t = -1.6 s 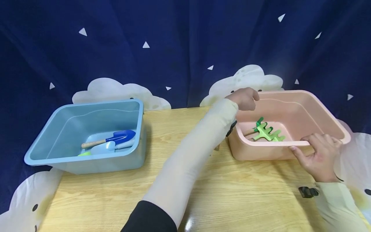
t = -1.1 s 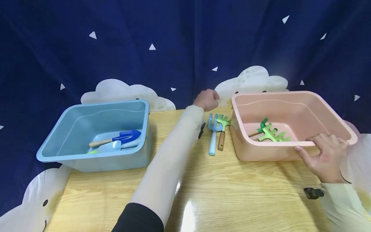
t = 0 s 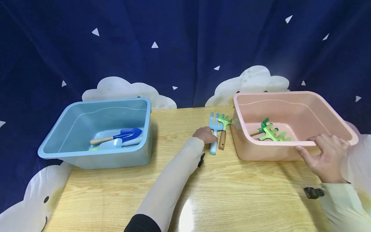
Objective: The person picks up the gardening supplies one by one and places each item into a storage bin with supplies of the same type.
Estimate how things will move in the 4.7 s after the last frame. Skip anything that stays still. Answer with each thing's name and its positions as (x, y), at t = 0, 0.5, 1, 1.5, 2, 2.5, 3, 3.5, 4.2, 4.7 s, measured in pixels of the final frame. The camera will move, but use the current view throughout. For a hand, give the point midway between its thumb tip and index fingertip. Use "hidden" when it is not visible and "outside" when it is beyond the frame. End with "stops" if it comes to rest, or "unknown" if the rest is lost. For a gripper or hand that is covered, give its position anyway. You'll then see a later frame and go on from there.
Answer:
light blue toy garden fork: (215, 133) (213, 132) (204, 129) (204, 130) (202, 130) (204, 131) stops
left hand: (214, 139) (214, 139) (204, 136) (204, 136) (204, 133) (205, 135) (205, 136) stops

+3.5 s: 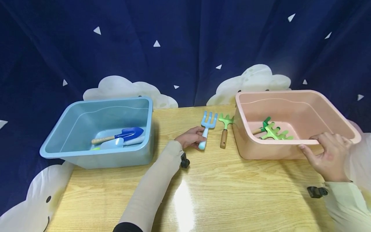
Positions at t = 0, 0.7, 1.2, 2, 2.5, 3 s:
light blue toy garden fork: (206, 130) (207, 130) (208, 130) (206, 126) (213, 117) (216, 105)
left hand: (208, 134) (208, 138) (208, 137) (207, 132) (213, 124) (215, 114)

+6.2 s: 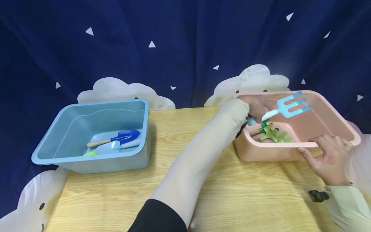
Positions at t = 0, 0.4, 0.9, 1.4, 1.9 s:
light blue toy garden fork: (277, 111) (277, 110) (277, 110) (270, 128) (270, 128)
left hand: (269, 117) (268, 116) (267, 115) (262, 109) (229, 93)

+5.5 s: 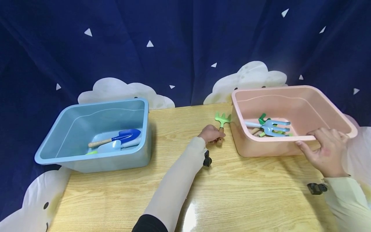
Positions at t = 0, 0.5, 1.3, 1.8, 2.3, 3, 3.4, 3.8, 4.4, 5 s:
left hand: (224, 137) (222, 136) (223, 137) (223, 137) (223, 137) (222, 136) (222, 135) (222, 134) (223, 134) (218, 131)

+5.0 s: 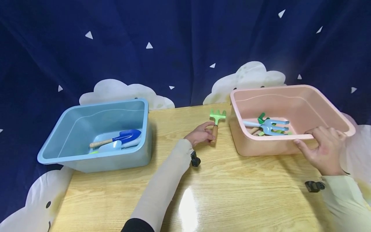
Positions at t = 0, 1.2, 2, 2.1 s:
light green toy rake with brown wooden handle: (216, 126) (216, 96) (229, 82) (232, 82)
left hand: (217, 130) (218, 103) (227, 91) (229, 90)

